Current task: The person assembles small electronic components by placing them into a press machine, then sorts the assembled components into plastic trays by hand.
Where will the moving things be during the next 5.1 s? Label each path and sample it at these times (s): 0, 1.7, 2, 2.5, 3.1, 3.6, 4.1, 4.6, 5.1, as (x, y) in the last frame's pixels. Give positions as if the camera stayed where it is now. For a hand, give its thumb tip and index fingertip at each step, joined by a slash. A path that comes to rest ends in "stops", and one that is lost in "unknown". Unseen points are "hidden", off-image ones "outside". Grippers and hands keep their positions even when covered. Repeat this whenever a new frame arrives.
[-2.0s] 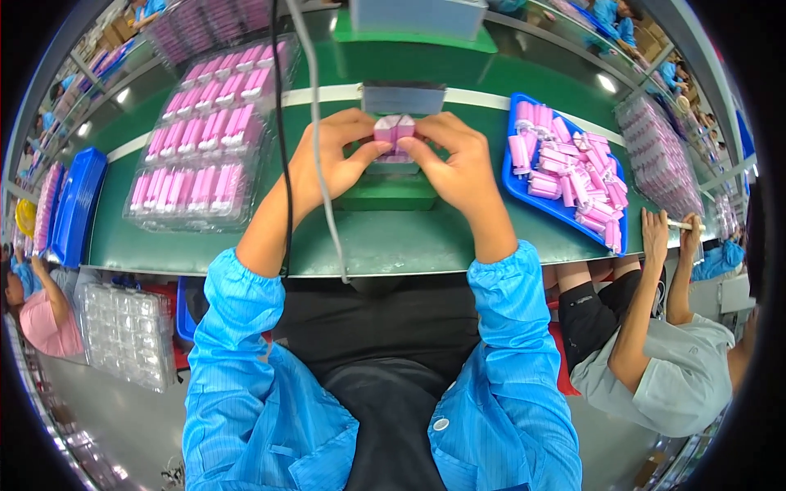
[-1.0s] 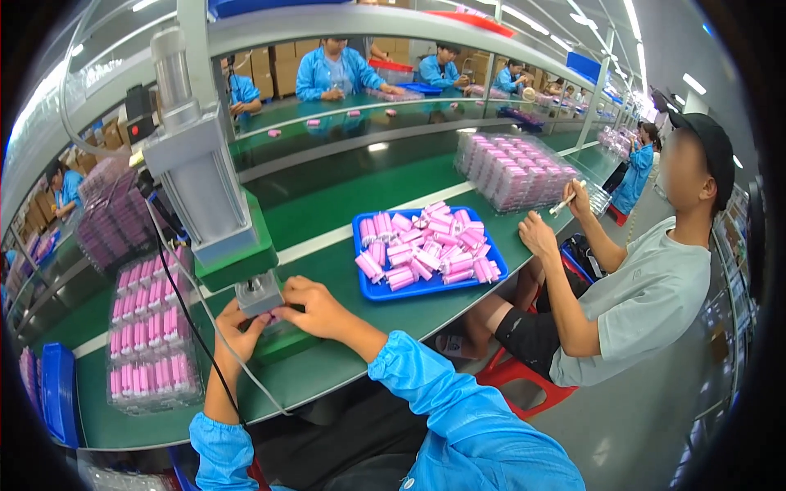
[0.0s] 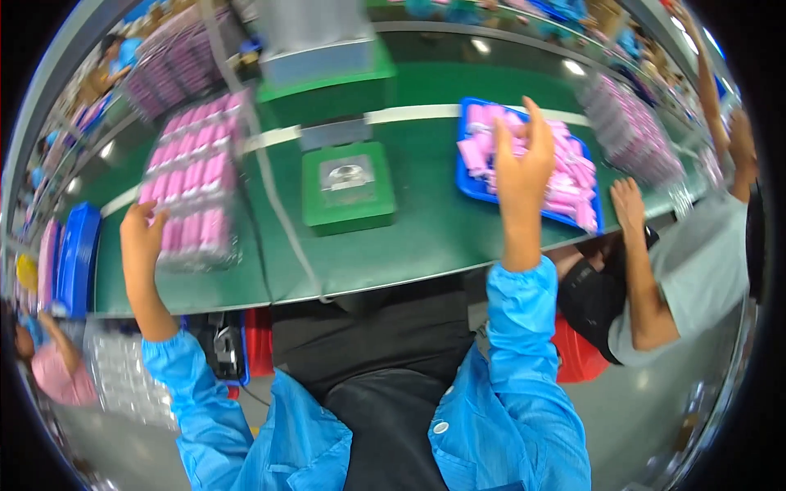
bunch of pink and white components: (152, 221) (368, 160) (368, 171) (368, 162) hidden hidden hidden hidden hidden
bunch of pink and white components: hidden hidden hidden hidden hidden (162, 217) (301, 165) (370, 154) (371, 162)
left hand: (164, 209)/(154, 200) (363, 173)/(356, 161) (362, 175)/(360, 160) (362, 173)/(361, 160) (159, 217)/(149, 209) (164, 223)/(151, 211) (314, 172)/(309, 159) (361, 165)/(360, 153) (361, 173)/(354, 164)
right hand: (499, 122)/(524, 103) (375, 170)/(373, 150) (375, 175)/(375, 157) (376, 173)/(375, 157) (491, 131)/(522, 110) (434, 155)/(443, 125) (397, 163)/(397, 143) (381, 164)/(380, 147) (380, 171)/(379, 154)

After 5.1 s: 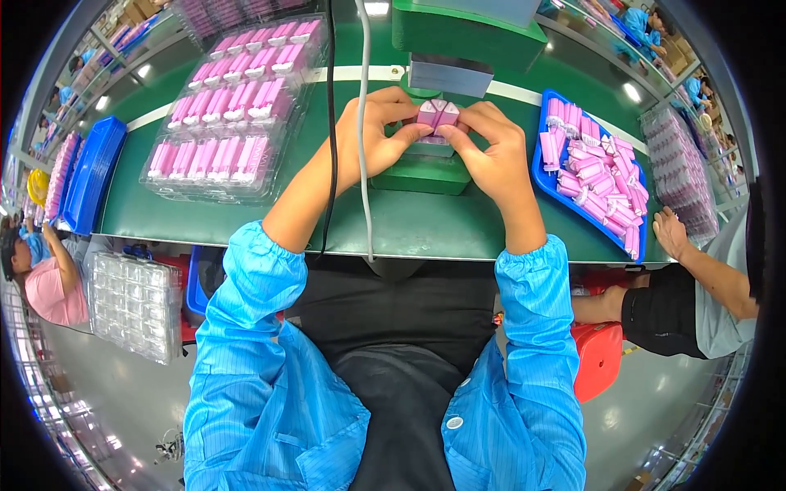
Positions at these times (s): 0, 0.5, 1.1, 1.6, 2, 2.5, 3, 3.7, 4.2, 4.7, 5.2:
bunch of pink and white components: hidden hidden hidden hidden (160, 160) (284, 97) (426, 106) (431, 117) (431, 121) (473, 99) hidden
left hand: (424, 130)/(416, 118) (421, 132)/(423, 117) (416, 124)/(411, 98) (161, 150)/(160, 147) (157, 165)/(156, 141) (293, 111)/(283, 102) (438, 126)/(428, 106) (421, 132)/(417, 118) (418, 129)/(419, 117) (407, 106)/(401, 84) (260, 86)/(249, 78)
right hand: (445, 132)/(448, 114) (440, 133)/(445, 117) (456, 113)/(465, 100) (528, 129)/(555, 108) (519, 139)/(537, 116) (508, 130)/(519, 107) (439, 123)/(440, 100) (441, 133)/(444, 114) (439, 134)/(442, 118) (479, 107)/(485, 99) (524, 113)/(552, 92)

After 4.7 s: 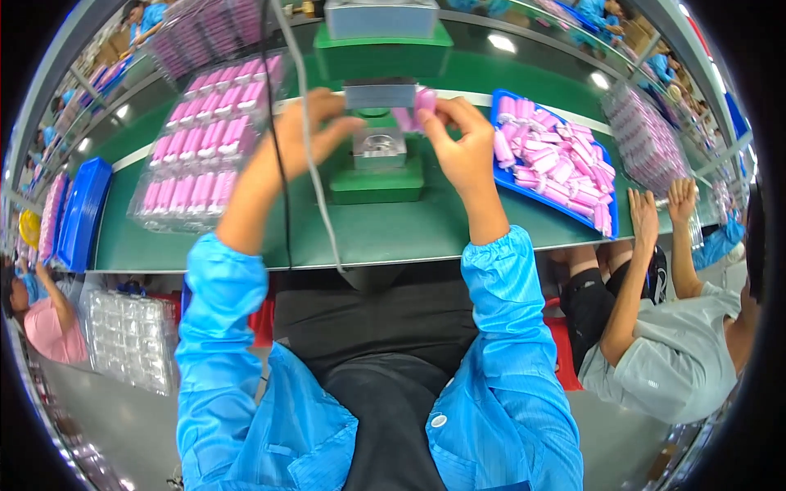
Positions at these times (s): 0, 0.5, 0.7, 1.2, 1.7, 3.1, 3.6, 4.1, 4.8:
left hand: (357, 125)/(351, 106) (230, 122)/(220, 115) (222, 131)/(209, 117) (224, 117)/(208, 112) (395, 144)/(392, 110) (377, 149)/(376, 137) (375, 149)/(373, 137) (359, 134)/(357, 120) (179, 146)/(179, 136)
right hand: (422, 116)/(428, 107) (468, 114)/(491, 88) (459, 116)/(480, 89) (464, 122)/(480, 96) (401, 138)/(403, 113) (393, 146)/(391, 135) (391, 146)/(389, 130) (390, 129)/(389, 115) (470, 109)/(488, 84)

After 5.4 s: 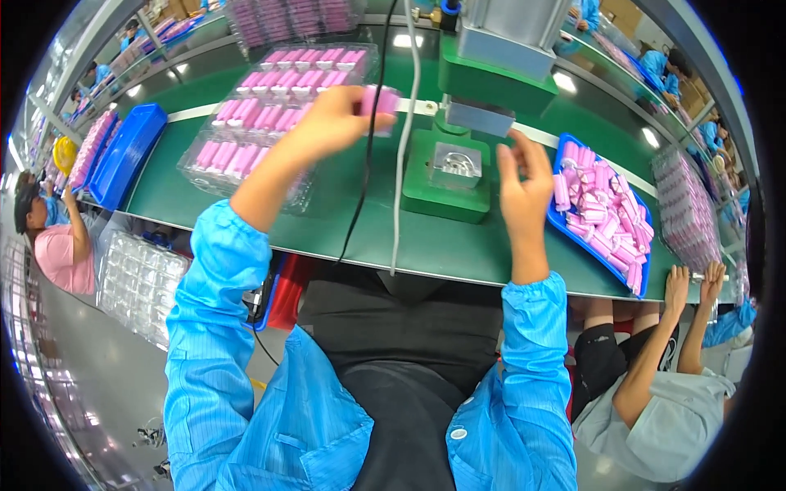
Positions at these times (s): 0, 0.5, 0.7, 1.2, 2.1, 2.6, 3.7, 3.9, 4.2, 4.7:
bunch of pink and white components: (379, 104) (459, 150) (464, 154) (461, 163) (496, 136) hidden hidden hidden hidden hidden
bunch of pink and white components: hidden hidden hidden hidden hidden (294, 111) (384, 113) (445, 137) (461, 147) (462, 151)
left hand: (387, 122)/(379, 116) (455, 161)/(457, 146) (453, 165)/(451, 154) (455, 166)/(454, 154) (425, 140)/(418, 119) (293, 111)/(288, 103) (397, 125)/(385, 118) (457, 153)/(453, 138) (467, 164)/(469, 145) (461, 161)/(458, 142)
right hand: (501, 149)/(510, 132) (467, 158)/(469, 143) (469, 163)/(471, 148) (465, 169)/(468, 157) (504, 148)/(511, 140) (517, 165)/(535, 146) (496, 167)/(502, 152) (482, 167)/(488, 144) (472, 158)/(475, 137) (471, 165)/(474, 148)

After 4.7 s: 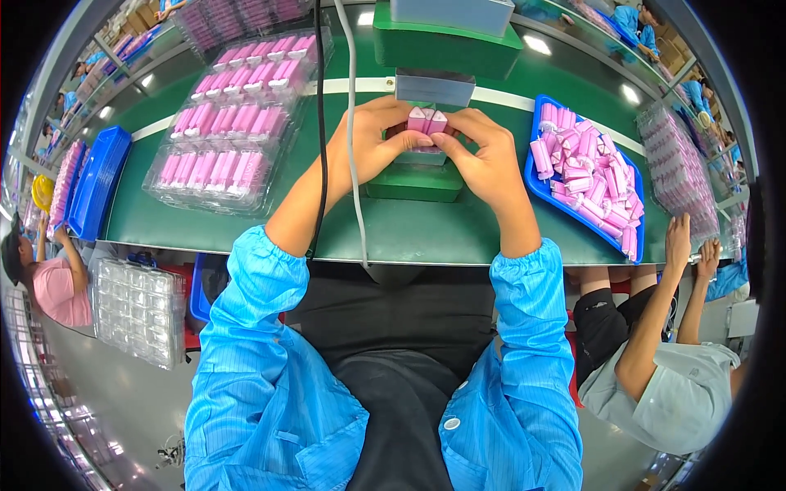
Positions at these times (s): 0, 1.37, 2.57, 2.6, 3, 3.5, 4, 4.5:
bunch of pink and white components: hidden hidden hidden hidden (200, 120) (372, 93) (428, 124) (426, 124)
left hand: (426, 137)/(420, 117) (414, 141)/(414, 128) (243, 89)/(235, 75) (244, 80)/(237, 67) (199, 124)/(189, 107) (390, 109)/(372, 100) (429, 141)/(433, 110) (415, 137)/(410, 126)
right hand: (437, 139)/(439, 121) (432, 142)/(435, 127) (502, 129)/(518, 102) (508, 133)/(522, 107) (483, 124)/(492, 99) (456, 125)/(464, 99) (437, 136)/(437, 114) (435, 139)/(438, 121)

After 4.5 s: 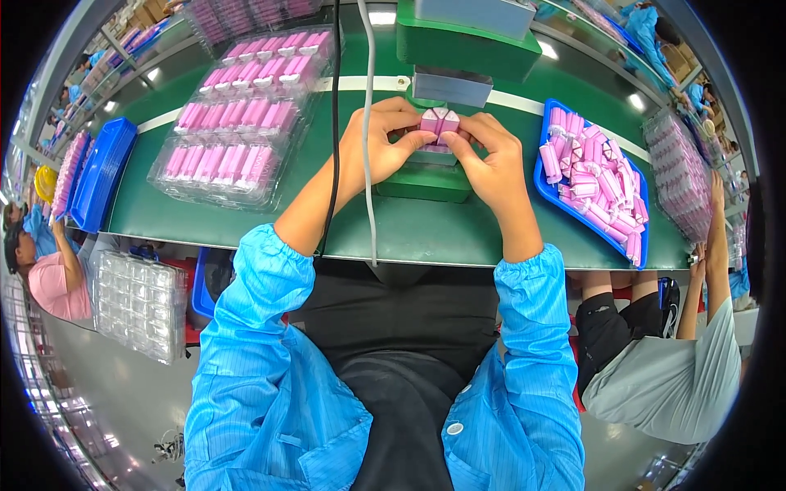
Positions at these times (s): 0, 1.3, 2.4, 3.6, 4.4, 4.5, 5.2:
bunch of pink and white components: hidden hidden hidden (436, 126) (429, 122) (441, 126) (455, 123)
left hand: (427, 138)/(422, 126) (430, 143)/(430, 130) (149, 119)/(141, 114) (429, 133)/(425, 120) (421, 139)/(416, 123) (429, 140)/(428, 126) (440, 143)/(439, 131)
right hand: (447, 140)/(451, 122) (448, 141)/(452, 124) (500, 135)/(517, 113) (445, 136)/(446, 119) (438, 138)/(443, 127) (445, 138)/(449, 128) (464, 135)/(464, 127)

